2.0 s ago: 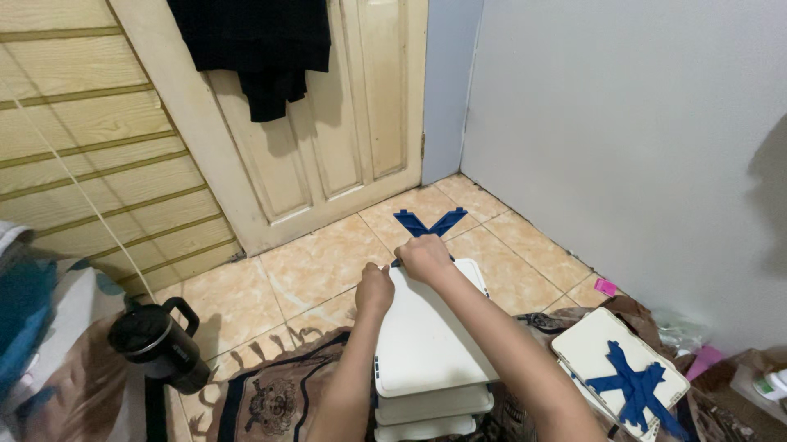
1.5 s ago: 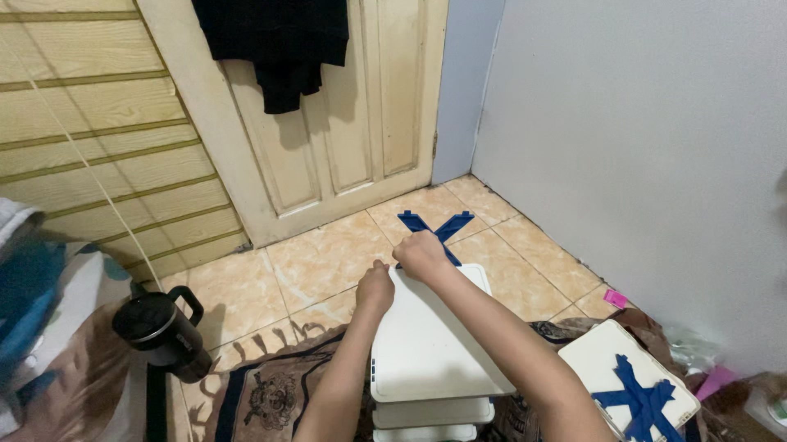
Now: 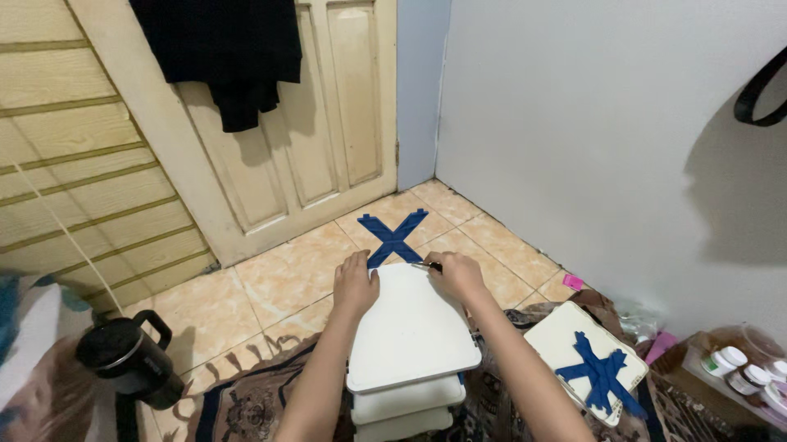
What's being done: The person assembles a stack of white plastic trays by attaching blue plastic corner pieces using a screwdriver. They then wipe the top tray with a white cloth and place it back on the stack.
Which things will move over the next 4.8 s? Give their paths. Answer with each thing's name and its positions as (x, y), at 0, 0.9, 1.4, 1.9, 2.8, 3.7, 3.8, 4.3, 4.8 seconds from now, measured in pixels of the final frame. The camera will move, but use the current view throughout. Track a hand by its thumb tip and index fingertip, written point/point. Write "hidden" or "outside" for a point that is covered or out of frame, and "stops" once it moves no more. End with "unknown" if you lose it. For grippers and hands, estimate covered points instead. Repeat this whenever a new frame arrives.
black-handled screwdriver: (429, 265) (433, 268) (435, 270) (418, 272) (450, 283) (401, 325) stops
blue X-shaped plastic brace: (606, 377) (606, 377) (606, 377) (606, 377) (606, 377) (606, 377) (606, 377) (603, 379) (598, 306)
left hand: (376, 270)/(368, 252) (383, 261)/(376, 252) (381, 261)/(372, 247) (362, 283)/(341, 274) (411, 286)/(396, 266) (580, 381)/(579, 356) (590, 401)/(591, 376) (599, 419)/(582, 388) (595, 336)/(581, 326)
right hand: (431, 271)/(429, 262) (405, 254)/(407, 257) (431, 275)/(433, 269) (425, 283)/(428, 273) (422, 307)/(429, 283) (614, 385)/(625, 369) (633, 398)/(643, 382) (629, 405)/(640, 395) (638, 340)/(630, 330)

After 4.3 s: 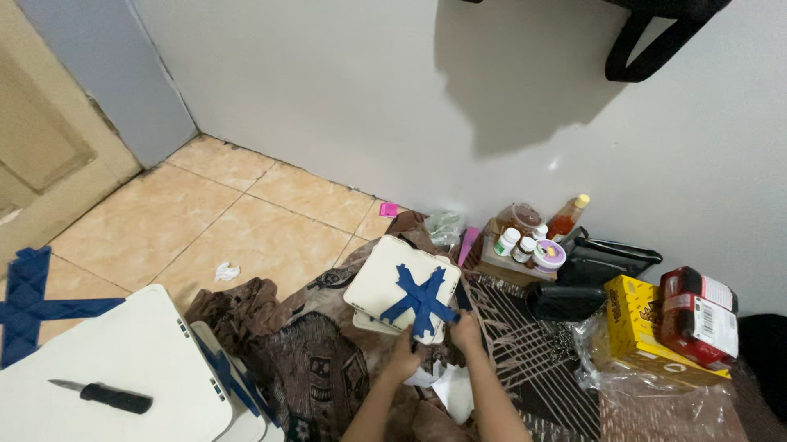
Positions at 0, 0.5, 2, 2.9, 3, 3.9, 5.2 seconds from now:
stack of white plastic trays: (120, 387) (120, 387) (144, 422) (133, 414) (139, 419) outside outside
black-handled screwdriver: (106, 395) (106, 395) (106, 395) (106, 395) (106, 395) (189, 289) (153, 293)
blue X-shaped plastic brace: (427, 302) (395, 246) (122, 307) (32, 380) (15, 411) (90, 297) (105, 272)
left hand: (428, 344)/(412, 319) (393, 286)/(381, 278) (70, 370)/(65, 356) outside outside outside outside/(4, 333)
right hand: (449, 318)/(457, 304) (432, 270)/(426, 261) (233, 372)/(275, 331) (215, 272)/(233, 261) (200, 273)/(213, 265) (197, 294)/(204, 284) (146, 288)/(137, 280)

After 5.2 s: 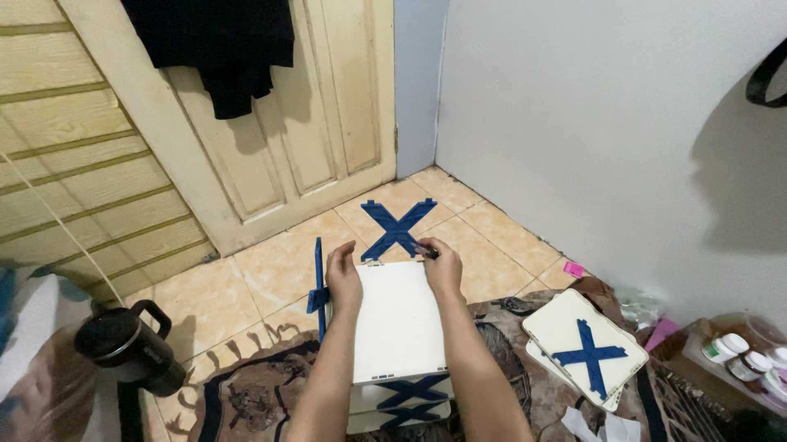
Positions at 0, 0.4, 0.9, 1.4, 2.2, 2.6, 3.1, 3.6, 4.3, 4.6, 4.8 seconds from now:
black-handled screwdriver: (428, 252) (431, 257) (435, 261) (431, 258) (422, 251) (380, 238) (386, 218) (433, 229) (389, 229) (393, 238) (393, 218)
left hand: (348, 255)/(354, 244) (354, 257)/(359, 248) (367, 261)/(367, 251) (368, 261)/(367, 253) (369, 261)/(366, 255) (370, 262)/(367, 256) (371, 265)/(367, 258) (376, 258)/(370, 246) (381, 255)/(381, 250) stops
right hand: (423, 248)/(420, 241) (421, 255)/(424, 249) (421, 261)/(425, 252) (426, 257)/(426, 250) (426, 254)/(432, 240) (395, 233)/(397, 224) (403, 227)/(406, 214) (438, 228)/(441, 221) (399, 239)/(401, 217) (406, 245)/(401, 223) (410, 220)/(412, 212)

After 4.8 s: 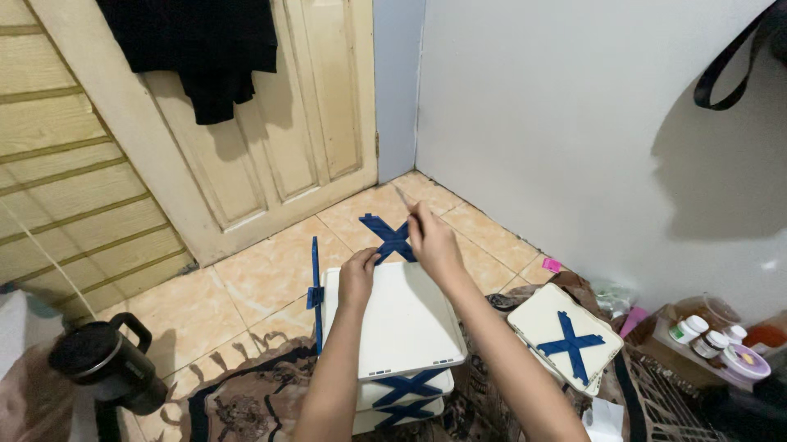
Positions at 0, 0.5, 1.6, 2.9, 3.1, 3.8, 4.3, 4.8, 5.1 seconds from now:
black-handled screwdriver: (411, 212) (412, 214) (434, 239) (418, 254) (417, 252) (505, 284) (613, 356) (594, 376) (591, 372)
left hand: (376, 255)/(374, 251) (376, 256)/(375, 253) (362, 260)/(362, 247) (372, 262)/(368, 249) (382, 277)/(378, 261) (481, 297)/(472, 274) (562, 333)/(552, 313) (559, 367)/(555, 341) (553, 369)/(551, 354)
right hand: (410, 219)/(412, 211) (409, 221)/(412, 212) (416, 246)/(424, 237) (407, 258)/(416, 252) (405, 257)/(413, 251) (502, 290)/(508, 286) (610, 365)/(621, 363) (587, 378)/(608, 379) (581, 377)/(596, 371)

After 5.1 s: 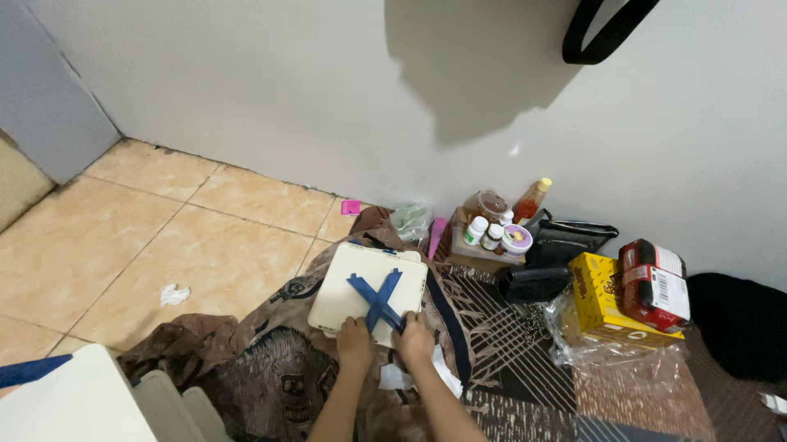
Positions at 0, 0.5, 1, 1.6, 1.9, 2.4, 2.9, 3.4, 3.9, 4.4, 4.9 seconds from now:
stack of white plastic trays: (80, 408) (80, 408) (80, 408) (80, 408) (80, 408) (80, 408) (80, 408) outside (112, 434) (89, 428) outside
black-handled screwdriver: (401, 322) (370, 275) (188, 310) outside outside outside outside hidden hidden hidden (254, 336)
blue X-shaped plastic brace: (378, 301) (340, 248) (87, 284) outside outside outside outside (120, 316) (154, 322) (147, 344) (234, 317)
left hand: (369, 335)/(363, 321) (329, 291)/(314, 279) (52, 387)/(39, 384) outside outside outside outside outside outside outside outside
right hand: (394, 333)/(405, 318) (360, 282)/(375, 265) (148, 325)/(172, 291) outside outside outside outside/(1, 441) (103, 350)/(139, 341) (103, 371)/(149, 354) (127, 419)/(159, 371) (230, 359)/(228, 345)

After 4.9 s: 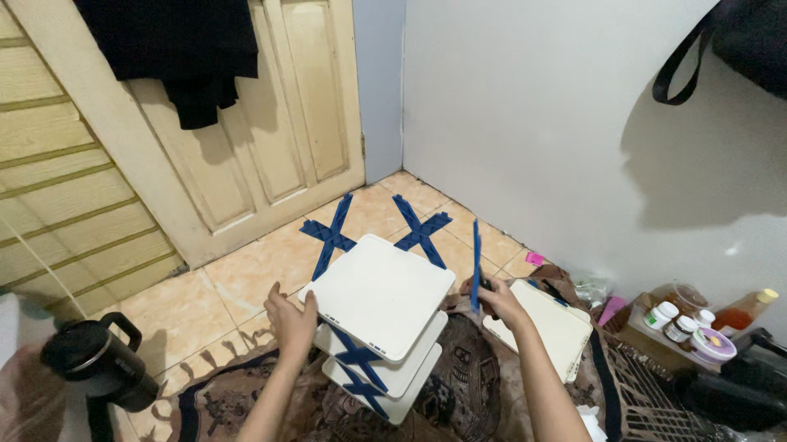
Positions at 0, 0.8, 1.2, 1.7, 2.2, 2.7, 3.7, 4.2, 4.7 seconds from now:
stack of white plastic trays: (380, 312) (380, 295) (374, 306) (370, 321) (361, 309) (373, 317) (361, 318) stops
black-handled screwdriver: (486, 284) hidden hidden hidden hidden hidden (363, 231) (369, 242) (368, 242)
blue X-shaped plastic brace: (476, 270) (470, 262) (464, 300) (444, 241) (448, 253) (470, 294) (336, 216) (341, 242) (340, 236)
left hand: (314, 294)/(277, 285) (337, 292)/(305, 273) (325, 280)/(312, 266) (315, 323)/(287, 317) (290, 278)/(278, 272) (309, 271)/(303, 267) (262, 256)/(260, 248) (322, 260)/(319, 253) (320, 257)/(318, 247)
right hand: (471, 288)/(467, 284) (451, 278)/(448, 274) (445, 317)/(449, 321) (427, 255)/(432, 261) (433, 270)/(439, 277) (452, 313)/(464, 318) (347, 237)/(348, 227) (360, 245)/(359, 237) (357, 243)/(357, 236)

